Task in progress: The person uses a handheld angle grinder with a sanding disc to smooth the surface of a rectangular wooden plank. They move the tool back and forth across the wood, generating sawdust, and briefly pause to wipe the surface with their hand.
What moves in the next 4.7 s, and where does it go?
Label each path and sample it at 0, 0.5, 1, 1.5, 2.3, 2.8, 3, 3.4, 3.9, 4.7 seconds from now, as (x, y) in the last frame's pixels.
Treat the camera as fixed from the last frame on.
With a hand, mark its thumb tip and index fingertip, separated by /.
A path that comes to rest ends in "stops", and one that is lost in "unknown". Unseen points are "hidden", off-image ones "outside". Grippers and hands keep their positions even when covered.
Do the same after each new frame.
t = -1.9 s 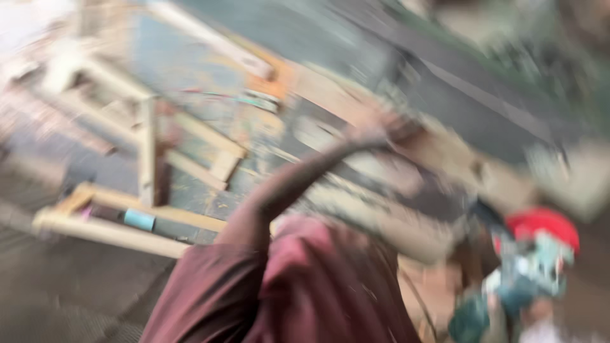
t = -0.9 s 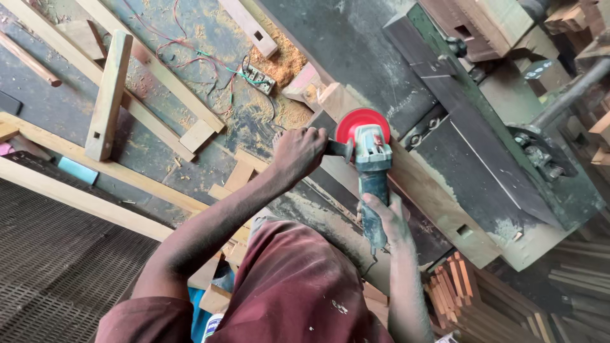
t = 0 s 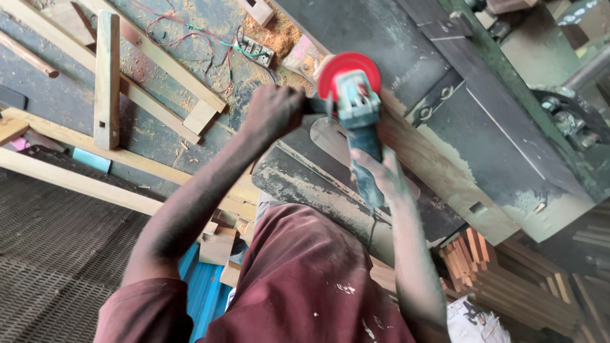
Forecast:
teal angle grinder with red sanding disc: (358, 116) (365, 122) (443, 212) (383, 157) (399, 183) (404, 176) (465, 232) (452, 214) (430, 200) (373, 139)
left hand: (306, 98)/(293, 105) (309, 100)/(297, 108) (392, 186)/(394, 180) (335, 131)/(328, 132) (341, 155)/(338, 155) (351, 146)/(346, 146) (417, 192)/(418, 196) (401, 175)/(399, 177) (380, 166)/(372, 163) (332, 125)/(321, 121)
right hand: (357, 155)/(357, 148) (362, 164)/(363, 157) (431, 237)/(425, 228) (391, 196)/(387, 193) (397, 218)/(389, 209) (406, 215)/(396, 207) (456, 261)/(444, 248) (447, 246)/(436, 235) (435, 243)/(425, 231) (381, 191)/(377, 188)

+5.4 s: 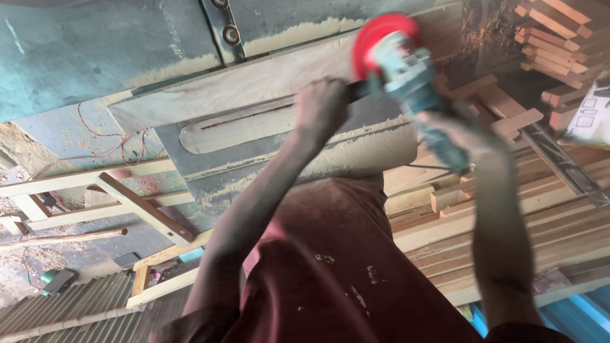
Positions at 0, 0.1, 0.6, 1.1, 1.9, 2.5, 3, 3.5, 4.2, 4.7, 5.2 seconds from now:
teal angle grinder with red sanding disc: (411, 81) (359, 94) (358, 100) (493, 82) (511, 78) (402, 109) (407, 119) (381, 134) (201, 168) (410, 120) (438, 105)
left hand: (336, 95)/(339, 97) (297, 115)/(298, 115) (298, 118)/(292, 123) (411, 83)/(408, 88) (434, 79)/(427, 83) (332, 120)/(331, 125) (344, 134)/(340, 141) (315, 154)/(317, 153) (174, 192)/(177, 204) (346, 133)/(345, 130) (372, 117)/(370, 120)
right hand: (419, 119)/(407, 111) (381, 130)/(365, 114) (386, 136)/(379, 136) (496, 117)/(482, 111) (518, 113)/(499, 111) (418, 143)/(407, 138) (422, 158)/(416, 151) (392, 172)/(387, 162) (214, 210)/(224, 189) (417, 155)/(409, 143) (446, 142)/(437, 134)

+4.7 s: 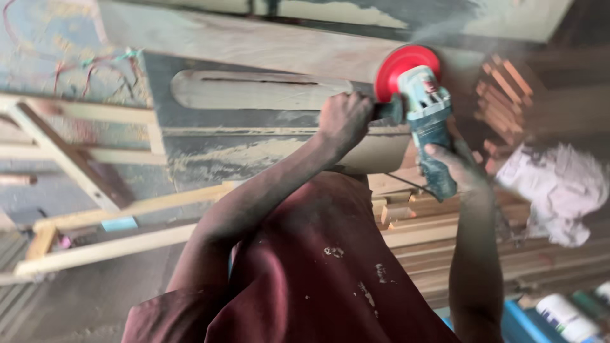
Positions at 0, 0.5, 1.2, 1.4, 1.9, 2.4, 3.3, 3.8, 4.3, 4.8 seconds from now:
teal angle grinder with red sanding disc: (428, 114) (455, 106) (539, 112) (539, 108) (522, 93) (526, 87) (535, 92) (444, 87) (538, 102) (539, 96)
left hand: (362, 114)/(361, 112) (390, 105)/(386, 108) (473, 97)/(469, 98) (477, 90)/(469, 91) (459, 74)/(455, 75) (458, 74)/(450, 75) (458, 74)/(451, 77) (385, 82)/(378, 82) (478, 77)/(472, 73) (481, 73)/(473, 74)
right hand: (427, 148)/(419, 138) (457, 142)/(447, 134) (536, 143)/(521, 137) (533, 142)/(517, 130) (522, 128)/(503, 124) (522, 122)/(504, 118) (537, 118)/(518, 113) (472, 123)/(461, 117) (536, 130)/(516, 128) (537, 129)/(514, 130)

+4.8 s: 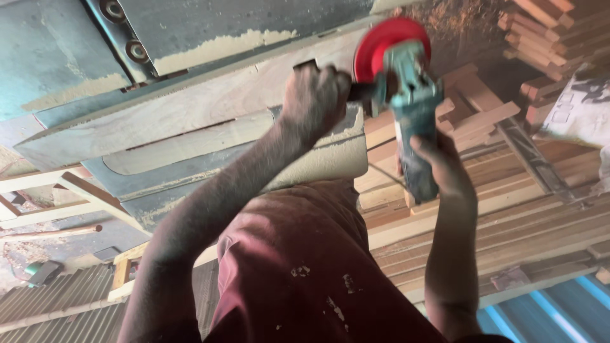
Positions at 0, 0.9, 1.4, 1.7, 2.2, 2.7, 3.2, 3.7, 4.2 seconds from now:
teal angle grinder with red sanding disc: (414, 100) (380, 93) (426, 87) (358, 110) (320, 132) (346, 111) (221, 133) (431, 110) (153, 182)
left hand: (340, 90)/(332, 92) (298, 91)/(296, 98) (342, 91)/(338, 92) (283, 127)/(283, 126) (259, 139)/(255, 146) (273, 125)/(268, 126) (188, 155)/(182, 160) (349, 113)/(347, 104) (142, 197)/(135, 209)
right hand: (414, 143)/(404, 140) (381, 140)/(375, 135) (426, 133)/(420, 122) (367, 156)/(363, 144) (339, 175)/(338, 163) (348, 157)/(347, 147) (251, 182)/(262, 170) (433, 154)/(433, 134) (184, 219)/(198, 200)

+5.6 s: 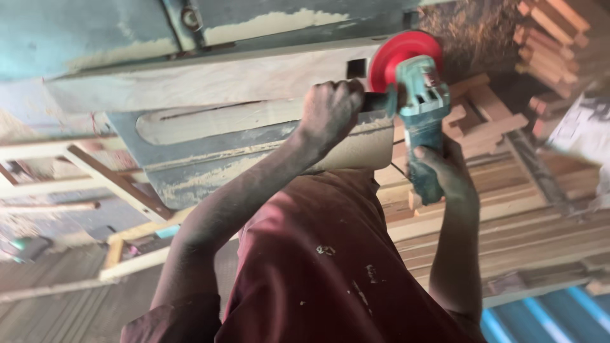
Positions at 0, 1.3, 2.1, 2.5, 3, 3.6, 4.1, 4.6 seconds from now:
teal angle grinder with red sanding disc: (422, 108) (101, 113) (201, 100) (291, 91) (400, 89) (260, 115) (428, 103) (344, 89)
left hand: (347, 103)/(347, 95) (80, 139)/(75, 145) (155, 117)/(152, 121) (229, 99)/(225, 101) (331, 77)/(319, 85) (213, 123)/(210, 134) (347, 99)/(345, 100) (288, 93)/(275, 101)
right hand: (417, 151)/(414, 141) (114, 161)/(134, 140) (214, 149)/(227, 138) (294, 139)/(305, 128) (393, 139)/(395, 132) (285, 161)/(295, 140) (423, 153)/(424, 142) (365, 141)/(363, 124)

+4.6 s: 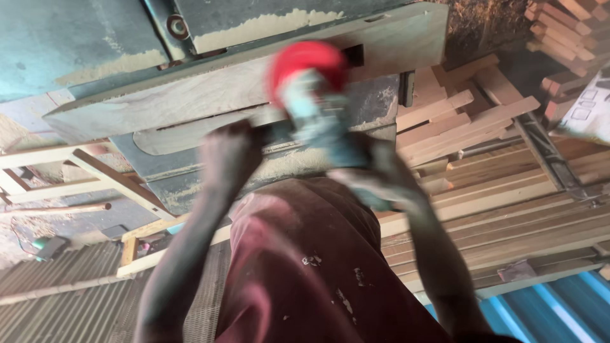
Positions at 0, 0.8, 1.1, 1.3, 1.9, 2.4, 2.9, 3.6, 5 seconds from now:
teal angle grinder with red sanding disc: (322, 124) (488, 99) (483, 105) (486, 84) (521, 166) (520, 179) (513, 162) (485, 146) (121, 153)
wooden plank with square mortise hole: (248, 83) (248, 83) (248, 83) (248, 83) (253, 48) (228, 68) (230, 68) (209, 56) (135, 145)
left hand: (269, 130)/(257, 137) (400, 89)/(392, 92) (411, 87)/(403, 86) (406, 65)/(393, 70) (309, 81)/(295, 8) (277, 102)/(274, 40) (265, 92)/(257, 37) (244, 82)/(232, 17) (106, 175)/(101, 182)
right hand: (344, 177)/(343, 157) (472, 154)/(469, 144) (470, 153)/(468, 141) (472, 141)/(469, 132) (477, 202)/(477, 189) (465, 207)/(466, 197) (457, 202)/(473, 190) (440, 191)/(460, 169) (136, 200)/(152, 173)

